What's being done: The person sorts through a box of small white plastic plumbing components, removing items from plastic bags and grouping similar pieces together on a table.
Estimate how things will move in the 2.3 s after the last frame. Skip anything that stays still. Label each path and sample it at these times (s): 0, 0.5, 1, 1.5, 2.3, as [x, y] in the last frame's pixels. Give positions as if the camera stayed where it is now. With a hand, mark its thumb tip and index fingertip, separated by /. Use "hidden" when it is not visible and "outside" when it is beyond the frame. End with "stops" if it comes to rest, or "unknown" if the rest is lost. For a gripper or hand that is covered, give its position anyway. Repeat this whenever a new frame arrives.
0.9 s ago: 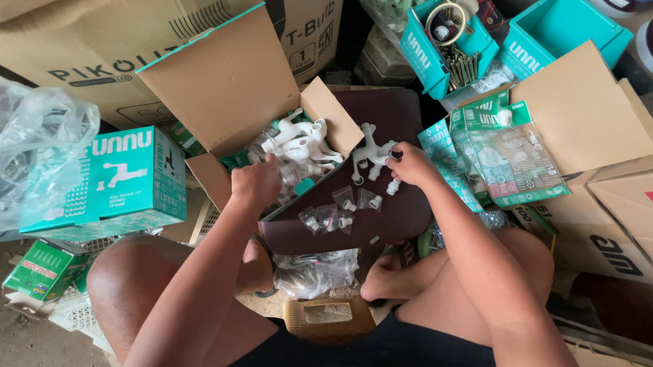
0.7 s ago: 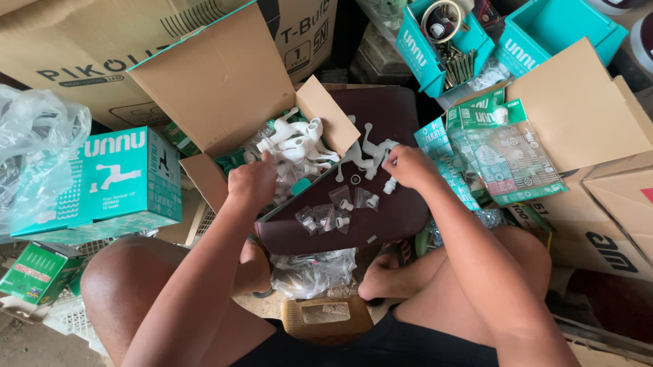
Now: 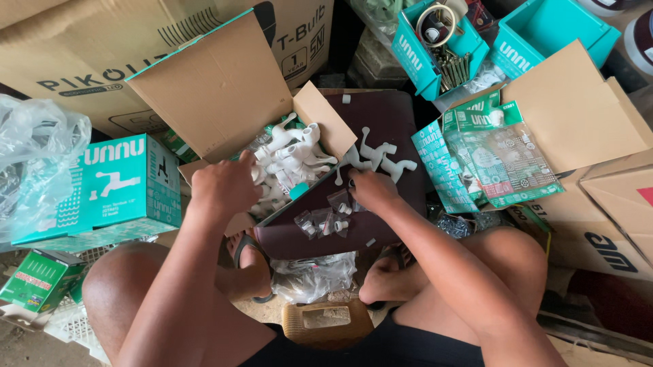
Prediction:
white plastic faucet: hidden [255, 133] [275, 123] [304, 137] [319, 152]
small white hose connector: [372, 179] [361, 172] [351, 162] [339, 162] [346, 178]
left hand: [251, 183]/[248, 164] [259, 151]/[248, 128] [292, 129]/[274, 117] [320, 142]/[302, 132] [324, 164]/[308, 140]
right hand: [353, 187]/[353, 175] [361, 175]/[363, 167] [353, 171]/[355, 155] [342, 170]/[343, 150] [354, 151]/[338, 175]

